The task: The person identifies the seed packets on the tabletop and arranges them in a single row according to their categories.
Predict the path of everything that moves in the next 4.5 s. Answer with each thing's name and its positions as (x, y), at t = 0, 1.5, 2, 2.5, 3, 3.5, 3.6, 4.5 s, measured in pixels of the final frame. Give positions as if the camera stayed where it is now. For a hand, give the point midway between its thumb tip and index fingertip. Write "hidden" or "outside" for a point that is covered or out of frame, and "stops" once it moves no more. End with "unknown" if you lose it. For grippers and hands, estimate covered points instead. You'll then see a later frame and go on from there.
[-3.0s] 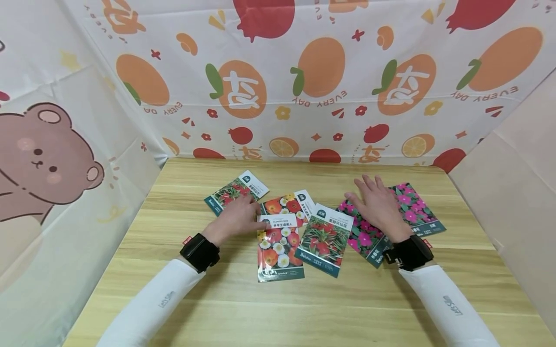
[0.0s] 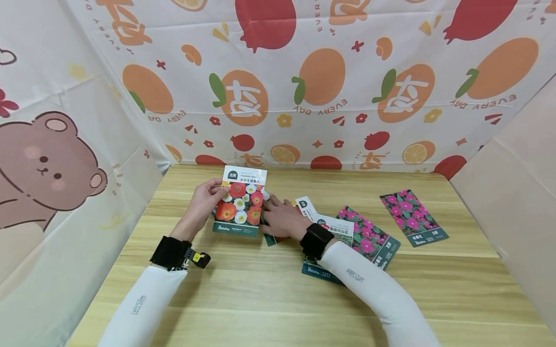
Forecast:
poppy seed packet: (240, 200) (239, 205) (231, 210) (228, 216) stops
poppy seed packet: (293, 218) (343, 217) stops
red balsam seed packet: (264, 203) (289, 215) stops
red balsam seed packet: (328, 248) (356, 246) stops
pink periwinkle seed packet: (368, 236) (401, 245) (402, 254) stops
left hand: (222, 186) (221, 189) (215, 195) (209, 205) (211, 206) (264, 221) (273, 227) (331, 264)
right hand: (253, 223) (312, 234) (312, 233) (312, 233) (320, 220) (359, 200) (360, 200) (353, 210)

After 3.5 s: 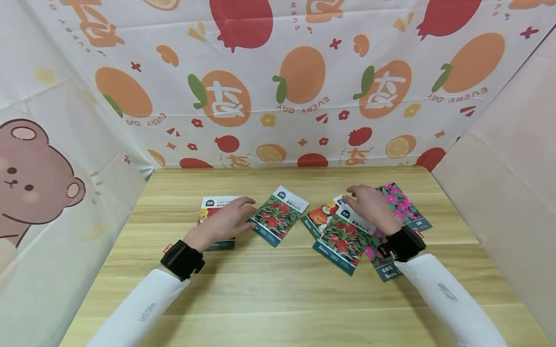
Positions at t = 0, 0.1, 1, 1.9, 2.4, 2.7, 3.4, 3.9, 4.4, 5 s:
poppy seed packet: (327, 216) (327, 216) (328, 216) (336, 203) (338, 192) (341, 178) (325, 183) (311, 201) (303, 203) (259, 185)
left hand: (251, 222) (261, 228) (320, 261) (320, 262) (320, 262) (319, 262) (316, 236) (286, 195) (283, 200) (236, 187)
right hand: (345, 196) (346, 196) (340, 206) (347, 184) (354, 169) (363, 155) (346, 155) (321, 168) (309, 171) (301, 188)

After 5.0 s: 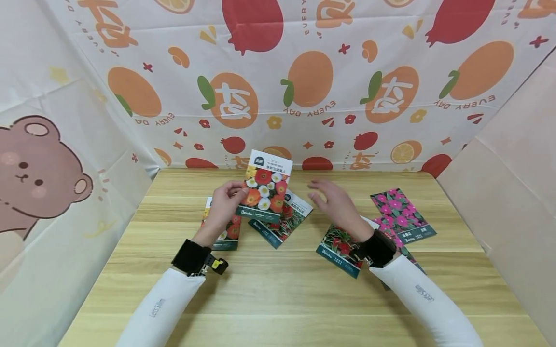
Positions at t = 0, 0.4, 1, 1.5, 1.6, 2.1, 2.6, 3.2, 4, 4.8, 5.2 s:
poppy seed packet: (220, 224) (220, 224) (220, 224) (220, 224) (220, 224) (220, 224) (220, 224) (220, 224) (220, 224) (216, 221) (208, 218)
poppy seed packet: (265, 186) (250, 187) (251, 189) (259, 194) (260, 195) (271, 202) (265, 210) (259, 220) (259, 223) (256, 223) (246, 220)
red balsam seed packet: (281, 219) (281, 218) (293, 219) (312, 217) stops
left hand: (242, 188) (228, 189) (228, 193) (237, 199) (239, 200) (250, 206) (244, 213) (238, 220) (239, 224) (248, 230) (236, 228)
right hand: (306, 191) (281, 230) (294, 232) (312, 230) (311, 227) (288, 206) (281, 214) (278, 223) (280, 222) (305, 207) (323, 204)

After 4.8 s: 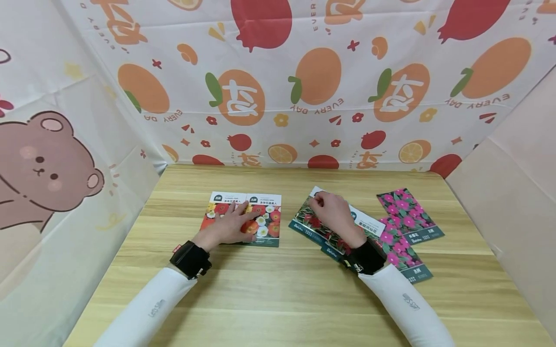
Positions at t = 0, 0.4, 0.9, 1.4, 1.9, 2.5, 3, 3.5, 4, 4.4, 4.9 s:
poppy seed packet: (222, 217) (214, 214) (209, 212) stops
poppy seed packet: (261, 220) (251, 217) (246, 217) stops
red balsam seed packet: (317, 215) (317, 215) (317, 215) (317, 215) (317, 215) (309, 211) (305, 210) (300, 207) (297, 205) (288, 214) (286, 220)
left hand: (254, 227) (241, 225) (238, 222) (274, 202) (280, 200) (282, 198) (283, 201) (277, 198) (275, 198) (260, 189) (277, 204)
right hand: (310, 206) (328, 202) (334, 201) (332, 203) (334, 204) (325, 185) (321, 184) (322, 187) (317, 195) (305, 203) (303, 206)

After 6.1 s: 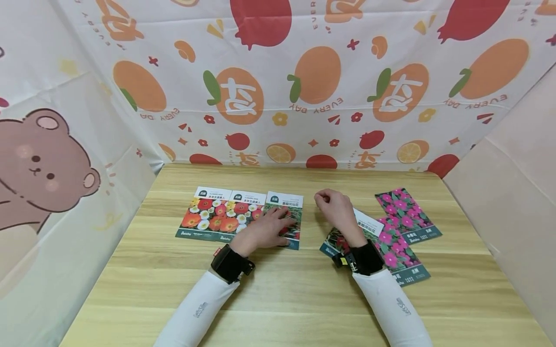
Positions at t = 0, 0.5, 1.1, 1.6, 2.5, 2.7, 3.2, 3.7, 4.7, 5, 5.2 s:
red balsam seed packet: (352, 239) (352, 239) (352, 239) (352, 238) (327, 224) (325, 222) (317, 210) (316, 207) (325, 220) stops
left hand: (290, 234) (285, 211) (276, 205) (278, 206) (305, 218) (304, 219) (296, 211) (295, 210) (272, 189) (260, 183) (258, 182)
right hand: (314, 196) (342, 196) (357, 216) (357, 210) (330, 187) (328, 186) (337, 182) (336, 191) (346, 206) stops

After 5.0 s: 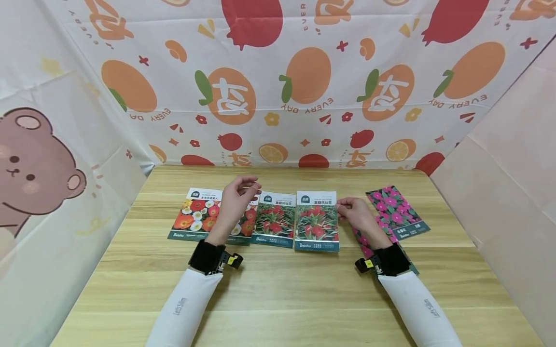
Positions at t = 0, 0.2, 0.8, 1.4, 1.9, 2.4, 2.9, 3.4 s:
right hand: (336, 206) (335, 207) (333, 208) (332, 209) (333, 210) (347, 202) (366, 222) (367, 228)

